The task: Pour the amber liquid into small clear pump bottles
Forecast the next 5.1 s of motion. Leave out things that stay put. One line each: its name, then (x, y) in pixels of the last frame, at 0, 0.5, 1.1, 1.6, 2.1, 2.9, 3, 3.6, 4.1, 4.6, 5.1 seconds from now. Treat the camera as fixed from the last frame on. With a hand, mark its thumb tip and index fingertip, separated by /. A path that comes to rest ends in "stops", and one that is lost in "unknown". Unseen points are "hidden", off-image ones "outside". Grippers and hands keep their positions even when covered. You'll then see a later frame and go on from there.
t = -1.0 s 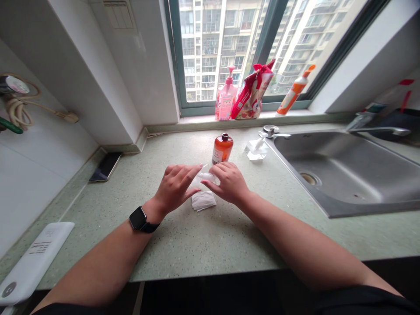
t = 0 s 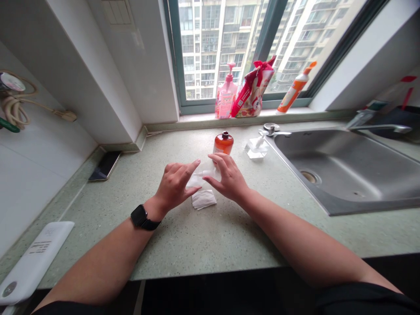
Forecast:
small clear square bottle: (199, 174) (198, 174) (198, 174) (194, 173) (191, 172) (189, 171) stops
white pump head with tube: (214, 173) (213, 173) (213, 172) (209, 169) (213, 167) (217, 166) (219, 166) (220, 169) (252, 153) (250, 167) (250, 168)
left hand: (202, 185)/(200, 160) (201, 184)/(198, 159) (201, 184)/(197, 159) (197, 181)/(193, 156) (196, 180)/(190, 155) (194, 179)/(189, 155) stops
right hand: (203, 178)/(206, 156) (203, 180)/(208, 154) (203, 178)/(208, 153) (211, 177)/(207, 155) (209, 173)/(210, 161) (212, 170)/(214, 165) (214, 169)/(216, 165) (215, 172)/(215, 168) (246, 156)/(244, 151) (251, 171)/(250, 165) (250, 175)/(249, 167)

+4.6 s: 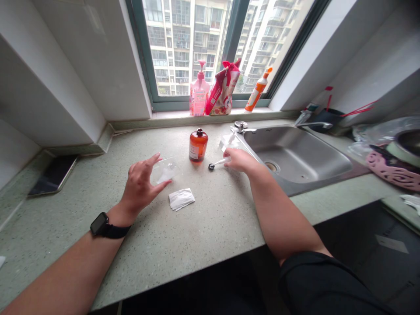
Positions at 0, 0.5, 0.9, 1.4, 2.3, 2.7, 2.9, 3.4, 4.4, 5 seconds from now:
small clear square bottle: (163, 171) (162, 170) (163, 170) (164, 169) (170, 171) stops
amber bottle with white label: (198, 145) (198, 145) (198, 145) (198, 145) (196, 146) (195, 144) (194, 144) (189, 145) (187, 150) (186, 150)
left hand: (169, 180)/(160, 154) (168, 180)/(160, 154) (168, 179)/(158, 153) (169, 178)/(154, 153) (172, 184)/(159, 156) (170, 184)/(162, 165) (169, 183)/(162, 169) stops
right hand: (226, 166)/(224, 160) (225, 170)/(223, 162) (225, 170)/(222, 162) (221, 163)/(222, 161) (194, 155)/(203, 141) (194, 155)/(201, 144) (194, 156)/(200, 144) (194, 157)/(196, 137) (198, 157)/(190, 141) (199, 156)/(190, 141)

